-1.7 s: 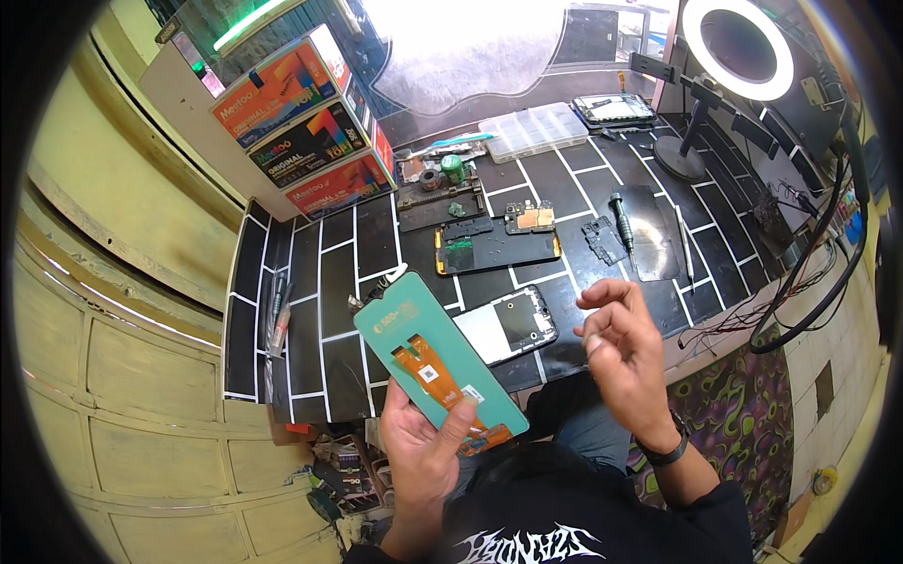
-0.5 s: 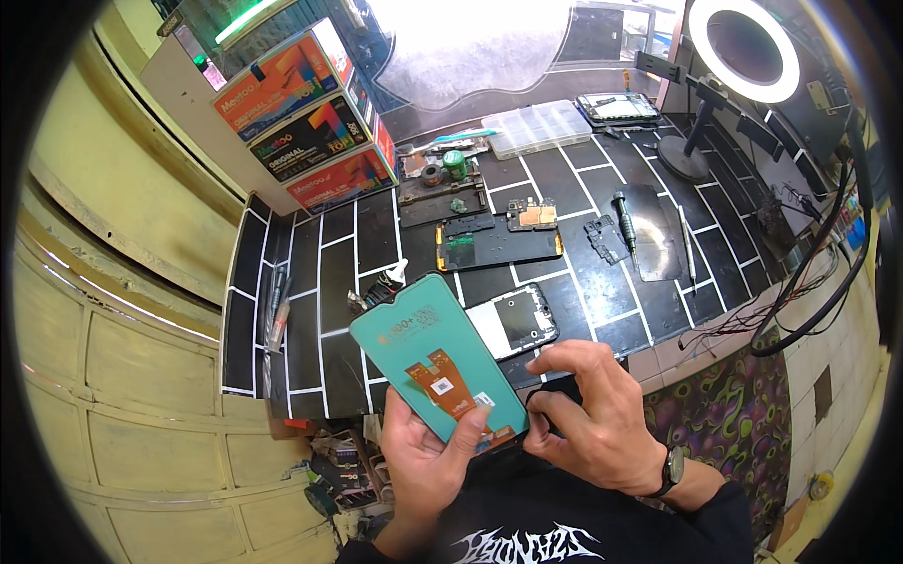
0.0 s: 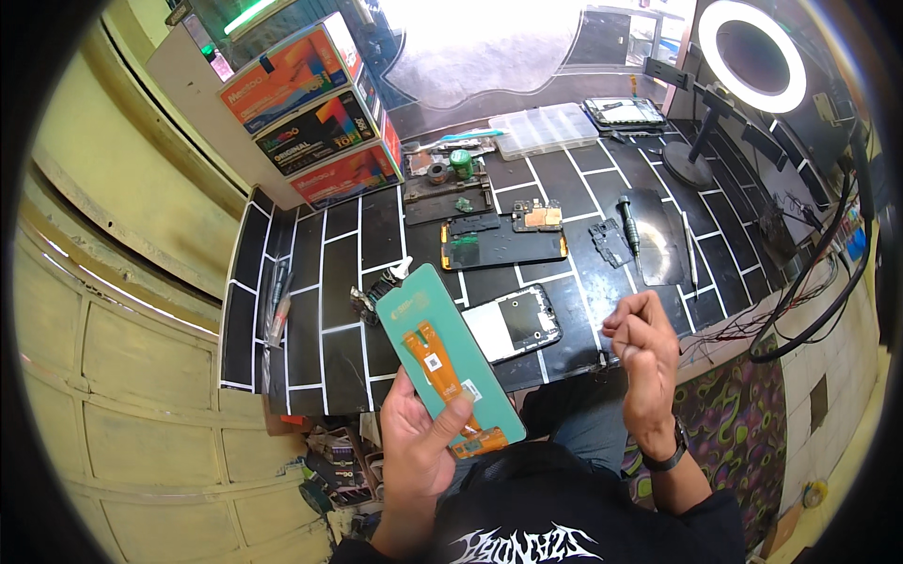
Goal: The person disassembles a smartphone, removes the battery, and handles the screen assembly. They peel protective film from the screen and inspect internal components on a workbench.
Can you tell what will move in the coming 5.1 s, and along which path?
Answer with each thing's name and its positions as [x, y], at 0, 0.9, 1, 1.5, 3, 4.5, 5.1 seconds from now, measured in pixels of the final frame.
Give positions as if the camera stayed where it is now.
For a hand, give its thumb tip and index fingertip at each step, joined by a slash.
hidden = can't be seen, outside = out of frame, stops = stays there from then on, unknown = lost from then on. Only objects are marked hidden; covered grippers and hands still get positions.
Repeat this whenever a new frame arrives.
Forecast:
teal-backed phone screen with orange flex cable: [447, 364] [482, 347] [486, 350] [475, 348] [442, 367] [398, 439] [413, 424]
left hand: [468, 399]/[447, 349] [468, 353]/[483, 317] [460, 354]/[487, 312] [426, 374]/[472, 298] [458, 405]/[430, 321] [524, 458]/[421, 388] [502, 449]/[382, 384]
right hand: [615, 352]/[615, 352] [541, 413]/[535, 402] [542, 413]/[540, 403] [544, 415]/[560, 398] [555, 431]/[544, 434] [556, 430]/[546, 432] [544, 436]/[551, 433]

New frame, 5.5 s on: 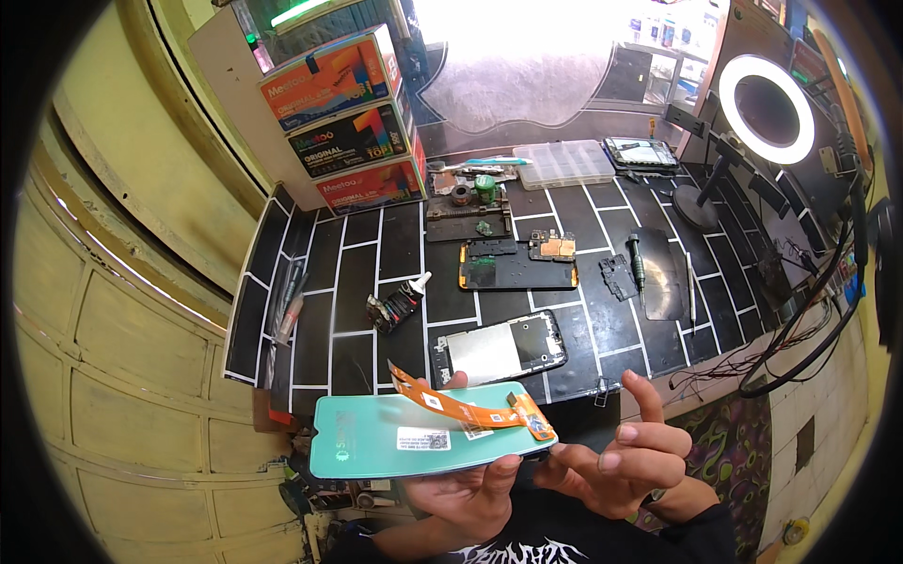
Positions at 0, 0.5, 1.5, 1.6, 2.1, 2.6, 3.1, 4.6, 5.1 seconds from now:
teal-backed phone screen with orange flex cable: [430, 429] [431, 424] [423, 427] [425, 421] [421, 457] [427, 471] [433, 431] [457, 406] [537, 454]
left hand: [510, 461]/[391, 393] [503, 443]/[393, 385] [511, 459]/[378, 389] [503, 455]/[378, 385] [528, 477]/[487, 421] [544, 470]/[504, 414] [512, 474]/[394, 388] [533, 443]/[458, 373] [512, 519]/[546, 407]
right hand: [550, 448]/[563, 457] [536, 483]/[558, 481] [540, 441]/[544, 442] [537, 443]/[544, 442] [539, 438]/[545, 437] [556, 441]/[548, 434] [541, 449]/[557, 449] [666, 313]/[666, 297] [565, 393]/[554, 356]

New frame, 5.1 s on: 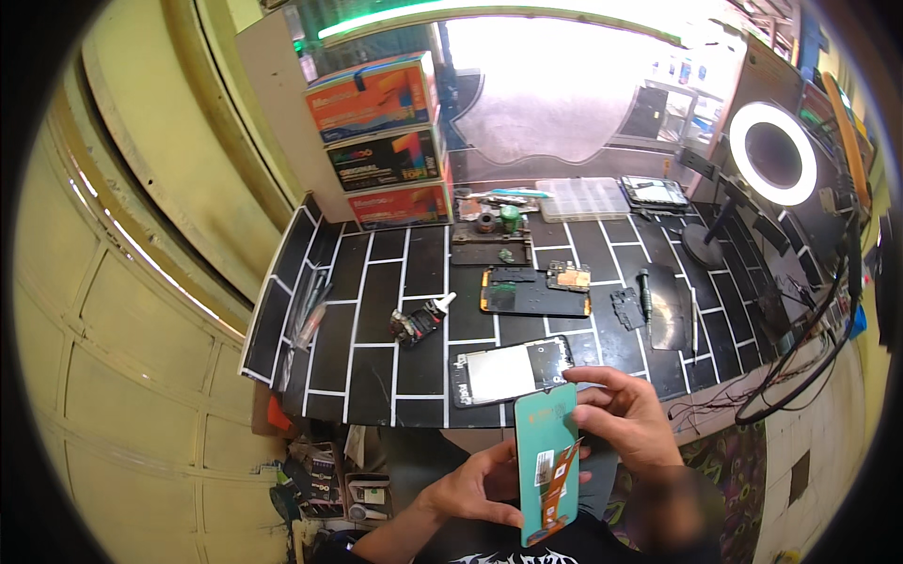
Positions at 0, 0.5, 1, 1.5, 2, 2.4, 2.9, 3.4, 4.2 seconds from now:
teal-backed phone screen with orange flex cable: [547, 465] [529, 464] [526, 472] [515, 478] [517, 479] [516, 481] [517, 483] [513, 481] [512, 475]
left hand: [522, 526]/[557, 424] [525, 480]/[520, 440] [522, 489]/[511, 464] [510, 495]/[501, 473] [510, 498]/[498, 474] [509, 506]/[500, 478] [512, 506]/[500, 479] [513, 499]/[503, 474] [509, 495]/[497, 471]
right hand: [578, 409]/[568, 376] [567, 434]/[569, 401] [581, 442]/[588, 424] [591, 425]/[592, 409] [584, 446]/[584, 428] [592, 451]/[591, 436] [576, 444]/[586, 430] [599, 425]/[598, 425] [593, 374]/[588, 360]

